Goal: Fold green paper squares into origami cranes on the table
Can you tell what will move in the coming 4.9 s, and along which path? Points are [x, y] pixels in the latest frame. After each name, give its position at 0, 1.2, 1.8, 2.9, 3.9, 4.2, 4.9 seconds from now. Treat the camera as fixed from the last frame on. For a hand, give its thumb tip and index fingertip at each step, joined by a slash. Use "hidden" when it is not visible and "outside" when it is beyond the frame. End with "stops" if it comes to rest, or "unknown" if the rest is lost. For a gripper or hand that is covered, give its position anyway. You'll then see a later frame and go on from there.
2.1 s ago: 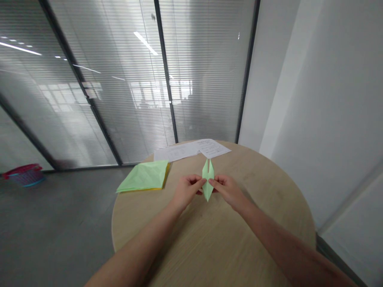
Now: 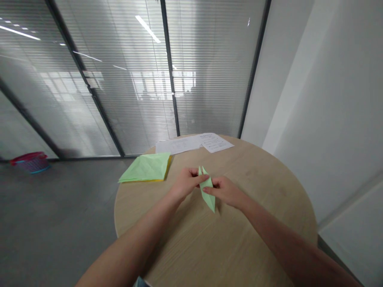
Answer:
green origami crane: [207, 189] [210, 195] [211, 194] [213, 199] [213, 188] stops
left hand: [209, 176]/[206, 182] [203, 174]/[200, 178] [202, 170]/[199, 176] [205, 188]/[203, 192] [208, 177]/[207, 178] [207, 175]/[207, 176] [207, 177]/[207, 168]
right hand: [203, 191]/[207, 196] [205, 197]/[212, 200] [207, 197]/[212, 200] [210, 204]/[216, 206] [209, 186]/[206, 188] [208, 186]/[205, 187] [206, 183]/[205, 187]

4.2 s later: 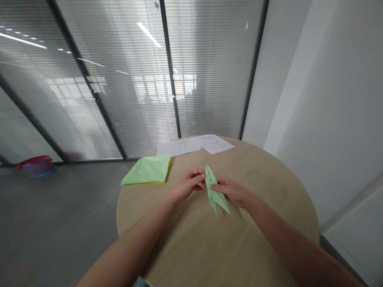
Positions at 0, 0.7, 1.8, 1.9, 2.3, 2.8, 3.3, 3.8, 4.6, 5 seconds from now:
green origami crane: [214, 191] [214, 192] [218, 194] [218, 193] [219, 199] [217, 195] [218, 197] [217, 196] [216, 193] [214, 189]
right hand: [208, 187]/[205, 188] [207, 185]/[205, 189] [208, 182]/[207, 181] [208, 181]/[208, 180] [208, 182]/[206, 180] [208, 182]/[207, 179] [210, 181]/[208, 179] [210, 180]/[209, 180] [212, 174]/[211, 176] [210, 176]/[208, 176]

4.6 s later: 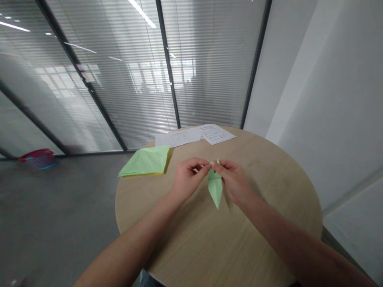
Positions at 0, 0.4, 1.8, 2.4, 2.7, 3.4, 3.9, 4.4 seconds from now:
green origami crane: [215, 184] [213, 181] [204, 180] [210, 186] [213, 194] [219, 178] [210, 174] [210, 170]
left hand: [210, 166]/[210, 167] [205, 161]/[204, 164] [202, 161]/[200, 165] [205, 168]/[203, 169] [200, 177]/[200, 180] [191, 159]/[188, 162] [208, 167]/[206, 169] [206, 164]/[203, 164]
right hand: [211, 165]/[210, 168] [209, 167]/[207, 167] [204, 175]/[204, 179] [204, 180]/[208, 185] [206, 188]/[214, 194] [214, 174]/[217, 179] [211, 166]/[211, 173] [214, 165]/[215, 165]

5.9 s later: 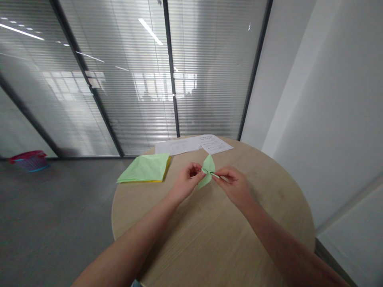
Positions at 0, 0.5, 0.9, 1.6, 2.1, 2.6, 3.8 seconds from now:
green origami crane: [208, 171] [210, 174] [213, 178] [214, 178] [213, 179] [212, 179] [208, 175]
left hand: [207, 174]/[203, 171] [209, 178]/[205, 184] [210, 179]/[205, 189] [209, 181]/[203, 190] [209, 180]/[202, 190] [211, 182]/[204, 191] [209, 176]/[207, 185]
right hand: [215, 178]/[214, 178] [218, 169]/[215, 171] [215, 172]/[215, 177] [217, 171]/[214, 174] [216, 171]/[215, 174] [215, 172]/[215, 177] [213, 177]/[213, 175]

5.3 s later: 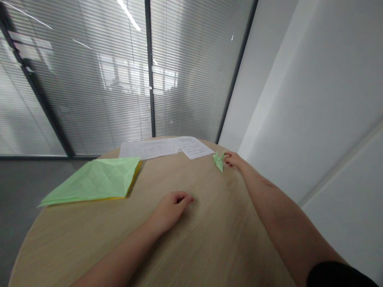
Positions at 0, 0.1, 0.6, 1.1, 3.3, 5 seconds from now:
right hand: [223, 161]/[221, 156] [223, 160]/[221, 155] [223, 156]/[221, 154] [232, 161]/[232, 158] unknown

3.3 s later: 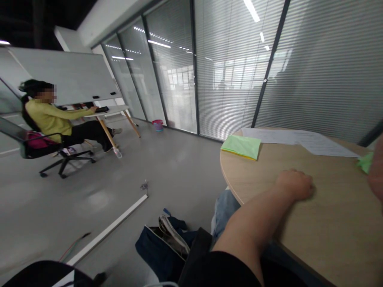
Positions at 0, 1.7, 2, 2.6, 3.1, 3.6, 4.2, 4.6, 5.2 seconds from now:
green paper square: [242, 146] [242, 146] [242, 146] [236, 139] [289, 142] [327, 166] [323, 161] [317, 166] [317, 178]

